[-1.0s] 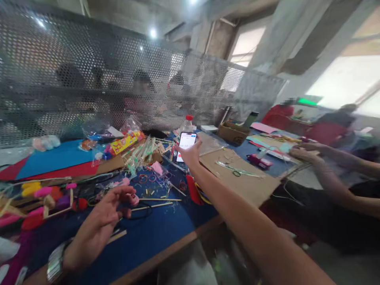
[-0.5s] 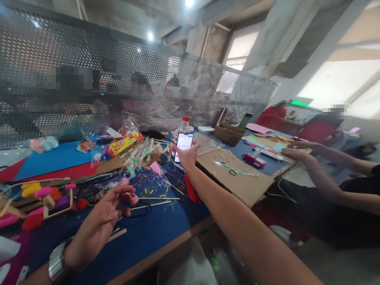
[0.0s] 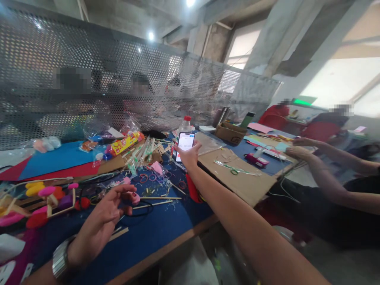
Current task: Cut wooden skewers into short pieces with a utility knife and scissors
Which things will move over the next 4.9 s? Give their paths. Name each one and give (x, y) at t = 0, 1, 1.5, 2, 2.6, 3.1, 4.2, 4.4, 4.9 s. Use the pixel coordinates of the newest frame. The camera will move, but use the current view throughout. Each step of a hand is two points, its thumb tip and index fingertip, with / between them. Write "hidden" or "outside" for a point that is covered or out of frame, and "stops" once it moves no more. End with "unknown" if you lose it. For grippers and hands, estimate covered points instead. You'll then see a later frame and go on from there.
pink glue gun: (125, 184) (125, 184) (125, 184) (125, 184) (125, 184) (125, 184) (125, 184) (124, 193) (145, 166)
clear green-printed skewer wrapper: hidden hidden hidden hidden (133, 139) (127, 155) (137, 184) (152, 196) (149, 196)
wooden skewer: hidden hidden hidden hidden hidden hidden (138, 182) (153, 196) (150, 197)
wooden skewer: hidden hidden hidden hidden hidden hidden (136, 182) (152, 195) (149, 195)
left hand: (122, 205)/(134, 187) (124, 210)/(133, 197) (121, 212)/(132, 199) (120, 210)/(131, 198) (117, 199)/(126, 188) (109, 187)/(112, 184) (135, 211)/(132, 225) (140, 224)/(138, 232) (139, 225)/(135, 238)
right hand: (179, 143)/(185, 139) (179, 181)/(176, 174) unknown

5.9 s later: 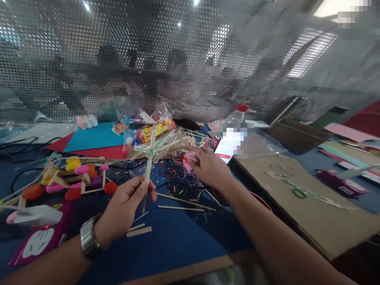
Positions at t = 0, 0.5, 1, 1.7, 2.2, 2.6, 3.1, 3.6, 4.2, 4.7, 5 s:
clear green-printed skewer wrapper: (149, 165) (178, 184) (175, 191) outside hidden hidden hidden hidden hidden hidden hidden
wooden skewer: (149, 169) (180, 183) (193, 180) (183, 180) (165, 182) (164, 164) (169, 176) (165, 179) (161, 192) (160, 196) (156, 203)
wooden skewer: (148, 169) (179, 181) (193, 178) (182, 177) (164, 179) (164, 162) (169, 174) (165, 177) (161, 191) stops
short wooden skewer piece: (136, 227) (136, 227) (136, 227) (136, 227) (136, 227) (136, 227) (136, 227) (142, 228) (145, 226) (147, 224) (148, 223)
left hand: (153, 180)/(154, 191) (166, 199)/(162, 214) (167, 200)/(161, 217) (17, 136)/(26, 138) (140, 181)/(136, 153) (154, 170)/(149, 175) (150, 183)/(144, 190) (150, 185)/(140, 195) (145, 198)/(142, 205) (146, 202)/(145, 199) (141, 215)/(142, 220)
right hand: (188, 160)/(184, 149) (178, 174)/(163, 189) (221, 145)/(194, 156) (219, 152)/(202, 164) (194, 161)/(183, 168) (184, 172)/(167, 166) (154, 251)/(136, 243) (157, 225)/(149, 235) (160, 220)/(150, 223) (160, 219)/(155, 227) (161, 216)/(155, 226)

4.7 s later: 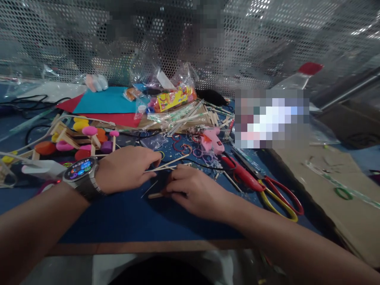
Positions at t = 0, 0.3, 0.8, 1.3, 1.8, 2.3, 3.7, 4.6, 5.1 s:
wooden skewer: (169, 168) (165, 174) (165, 173) (167, 171) (167, 171) (168, 171) (173, 161) (176, 145) (175, 187)
wooden skewer: (171, 162) (172, 161) (172, 161) (172, 161) (172, 161) (172, 161) (171, 160) (172, 137) (175, 185)
left hand: (154, 172)/(153, 168) (148, 184)/(149, 189) (146, 192)/(149, 195) (145, 191)/(150, 196) (142, 189)/(150, 198) (145, 189)/(150, 199) (148, 168)/(145, 170) (156, 156)/(147, 163) (143, 193)/(141, 195)
right hand: (168, 191)/(162, 197) (170, 188)/(162, 196) (173, 190)/(162, 196) (173, 209)/(167, 194) (172, 200)/(171, 200) (172, 199)/(172, 201) (196, 158)/(195, 163) (181, 181)/(182, 175) (187, 156)/(182, 159)

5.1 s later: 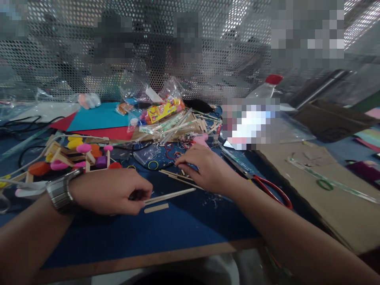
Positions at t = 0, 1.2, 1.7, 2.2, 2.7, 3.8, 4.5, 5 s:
wooden skewer: (170, 196) (173, 198) (167, 188) (183, 169) (186, 198) (182, 212) (178, 223) (168, 219)
wooden skewer: (170, 194) (171, 196) (166, 185) (183, 166) (164, 166) (166, 172) stops
flat wooden craft stick: (157, 208) (157, 208) (157, 208) (157, 208) (157, 208) (162, 223) (166, 220) (164, 220)
left hand: (140, 205)/(138, 208) (141, 203)/(139, 206) (158, 191)/(147, 200) (152, 172)/(141, 184) (150, 172)/(140, 176) (149, 218)/(153, 225) (150, 223)/(159, 226) (152, 221)/(160, 224)
right hand: (179, 165)/(176, 168) (190, 160)/(169, 160) (179, 185)/(186, 194) (215, 167)/(220, 176) (212, 190)/(207, 198) (207, 206)/(199, 209) (197, 222)/(185, 222) (179, 218)/(171, 220)

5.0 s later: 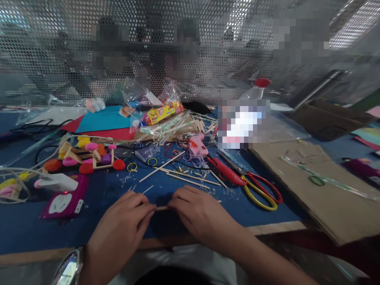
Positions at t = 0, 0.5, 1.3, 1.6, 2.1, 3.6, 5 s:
wooden skewer: (165, 208) (167, 206) (167, 204) (167, 205) (167, 204) (168, 204) (180, 201)
left hand: (150, 208)/(158, 212) (151, 206)/(157, 206) (150, 207)/(152, 207) (149, 208)/(154, 209) (150, 213)/(154, 207) (151, 214)/(153, 211) (157, 214)/(164, 203)
right hand: (175, 208)/(168, 210) (175, 200)/(168, 205) (169, 205)/(166, 208) (169, 205)/(166, 209) (170, 204)/(166, 210) (171, 206)/(165, 212) (172, 203)/(167, 213)

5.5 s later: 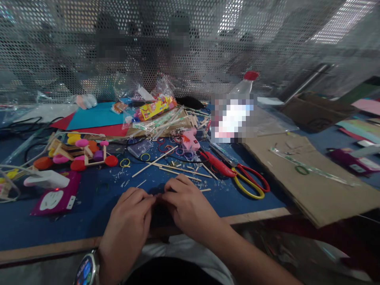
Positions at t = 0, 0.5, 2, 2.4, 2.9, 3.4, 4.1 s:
red utility knife: (218, 165) (216, 162) (182, 238) (180, 240) (181, 243) (180, 243) (176, 238)
wooden skewer: (172, 194) (181, 194) stops
right hand: (162, 197)/(158, 206) (216, 164)/(209, 154) (181, 253)/(168, 207) (179, 253)/(166, 207) (180, 256)/(167, 209) (179, 255)/(166, 209) (177, 250)/(165, 205)

